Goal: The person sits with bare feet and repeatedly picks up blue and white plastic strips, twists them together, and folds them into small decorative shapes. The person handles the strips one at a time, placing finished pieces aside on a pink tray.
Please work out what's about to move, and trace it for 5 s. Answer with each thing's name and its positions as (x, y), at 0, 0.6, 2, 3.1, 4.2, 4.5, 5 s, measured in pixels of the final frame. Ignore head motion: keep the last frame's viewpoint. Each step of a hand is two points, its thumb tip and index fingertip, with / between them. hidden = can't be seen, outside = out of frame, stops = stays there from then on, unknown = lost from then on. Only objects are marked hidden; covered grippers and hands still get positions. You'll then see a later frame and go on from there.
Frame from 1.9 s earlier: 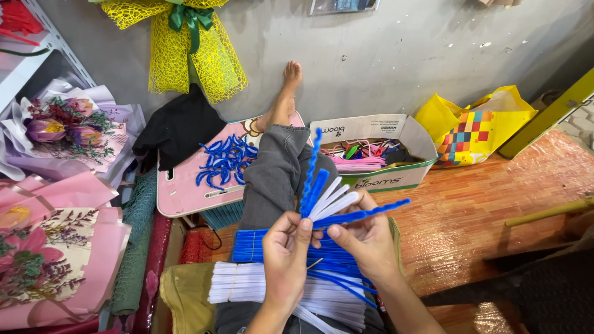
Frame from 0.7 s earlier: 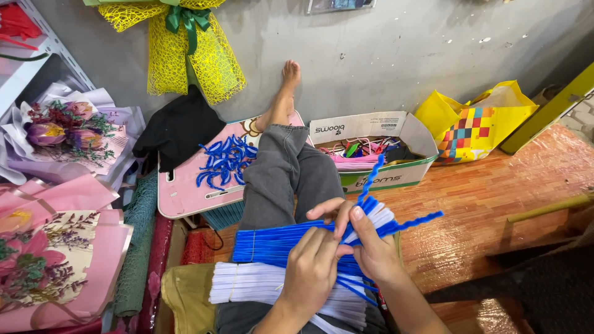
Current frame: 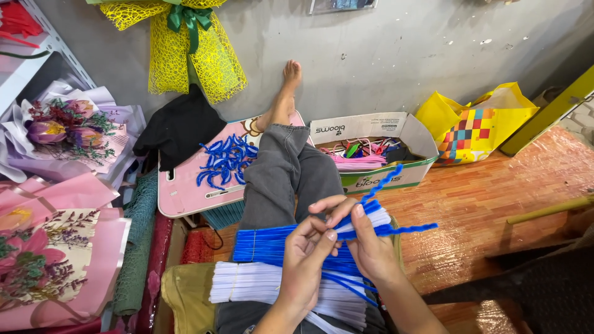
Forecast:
blue and white pipe-cleaner petal: (357, 223) (341, 221) (360, 223) (360, 227) (334, 220) (329, 229) (318, 240)
left hand: (336, 229)/(332, 235) (322, 223)/(326, 220) (332, 229)/(338, 240) (344, 239)/(348, 240) (333, 226)/(329, 238) (320, 220)/(315, 241) (308, 218)/(310, 241)
right hand: (358, 207)/(332, 226) (359, 216)/(315, 186) (355, 209)/(312, 215) (353, 229)/(314, 203) (331, 208)/(300, 194) (327, 216)/(295, 204) (332, 221)/(324, 227)

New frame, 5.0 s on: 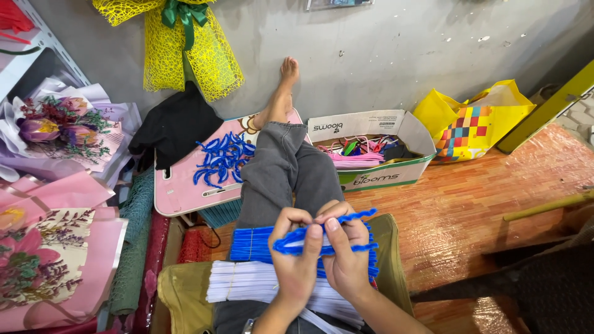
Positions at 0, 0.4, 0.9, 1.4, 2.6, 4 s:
blue and white pipe-cleaner petal: (316, 238) (304, 230) (302, 225) (294, 225) (302, 228) (305, 227)
left hand: (306, 216)/(307, 240) (293, 209)/(295, 222) (295, 206)/(297, 224) (279, 206)/(284, 220) (296, 208)/(296, 226) (314, 213)/(317, 217)
right hand: (330, 220)/(321, 226) (318, 252)/(322, 206) (316, 232)/(330, 215) (307, 236)/(321, 215) (314, 234)/(319, 206) (318, 222)/(319, 217)

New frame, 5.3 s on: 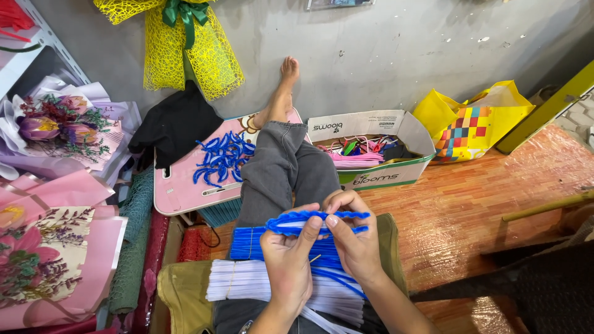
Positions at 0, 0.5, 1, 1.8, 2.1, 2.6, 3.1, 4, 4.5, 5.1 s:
blue and white pipe-cleaner petal: (309, 224) (303, 220) (305, 219) (303, 223) (287, 217) (279, 209) (283, 209) (290, 214) (282, 209) (284, 210)
left hand: (318, 218)/(315, 209) (304, 212)/(303, 208) (304, 212)/(306, 210) (317, 219)/(320, 220) (296, 210)/(296, 207) (288, 203)/(289, 200) (296, 204)/(297, 202) (299, 211)/(297, 210) (296, 202)/(292, 205) (301, 206)/(303, 205)
right hand: (328, 215)/(331, 215) (312, 227)/(319, 205) (318, 225)/(320, 207) (318, 232)/(326, 226) (326, 223)/(331, 207) (327, 213)/(322, 205) (303, 212)/(306, 205) (308, 206)/(306, 207) (300, 209)/(303, 214) (312, 221)/(310, 214)

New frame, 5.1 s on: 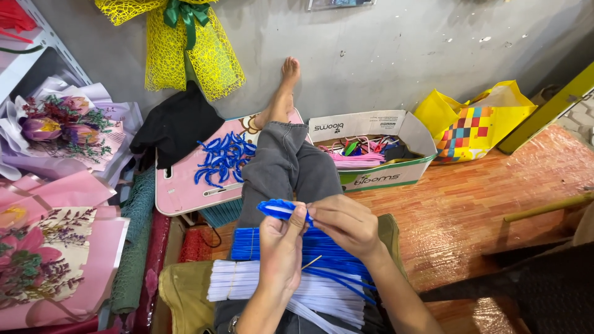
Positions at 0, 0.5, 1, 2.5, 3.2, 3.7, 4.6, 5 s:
blue and white pipe-cleaner petal: (285, 211) (284, 221) (288, 203) (327, 211) (318, 213) (323, 209) (314, 203) (309, 206)
left hand: (301, 207)/(304, 205) (308, 212)/(308, 215) (309, 209)/(304, 203) (310, 216)/(314, 221) (303, 219)/(307, 228) (305, 217)/(310, 224) (296, 213)/(301, 219) (302, 210)/(303, 225)
right hand: (312, 221)/(311, 214) (309, 219)/(314, 218) (307, 212)/(327, 209) (311, 209)/(302, 208) (311, 213)/(301, 200) (319, 209)/(332, 193) (320, 201)/(328, 202) (311, 211)/(322, 208)

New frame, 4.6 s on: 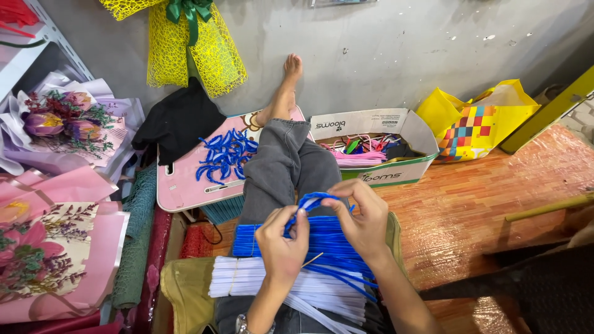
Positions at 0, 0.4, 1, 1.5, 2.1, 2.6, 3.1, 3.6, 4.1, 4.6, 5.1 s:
blue and white pipe-cleaner petal: (317, 200) (312, 203) (322, 207) (308, 213) (326, 209) (328, 219) (323, 207) (322, 207) (311, 221) (313, 217) (312, 203)
left hand: (299, 210)/(304, 216) (304, 207)/(305, 222) (312, 214)/(318, 220) (308, 210)/(314, 217) (323, 215)/(329, 227) (329, 220)/(332, 235) (320, 213)/(325, 224) (318, 211)/(324, 218) (302, 210)/(307, 223) (307, 207)/(315, 213) (304, 204)/(312, 209)
right hand: (323, 198)/(332, 199) (314, 208)/(325, 205) (308, 206)/(302, 192) (313, 206)/(299, 196) (337, 204)/(313, 206) (338, 198)/(336, 214) (328, 220)/(308, 186) (319, 208)/(310, 187) (327, 209)/(305, 203) (316, 210)/(308, 203) (310, 205)/(309, 190)

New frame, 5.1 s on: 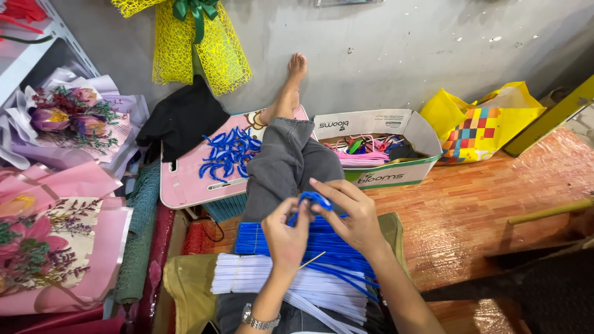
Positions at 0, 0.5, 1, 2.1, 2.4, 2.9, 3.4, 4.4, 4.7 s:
blue and white pipe-cleaner petal: (314, 200) (290, 209) (295, 194) (307, 206) (325, 191) (313, 213) (310, 212) (214, 137) hidden
left hand: (306, 202)/(314, 207) (274, 201)/(285, 189) (253, 196)/(237, 170) (288, 206)/(296, 206) (286, 206)/(276, 211) (303, 216)/(316, 216) (310, 212)/(320, 221) (219, 134)/(202, 139) (253, 174)/(253, 159)
right hand: (312, 203)/(311, 187) (310, 225)/(302, 201) (303, 211)/(305, 202) (321, 192)/(323, 203) (343, 180)/(346, 191) (304, 221)/(301, 193) (305, 208)/(296, 195) (323, 196)/(312, 190) (319, 211)/(316, 210)

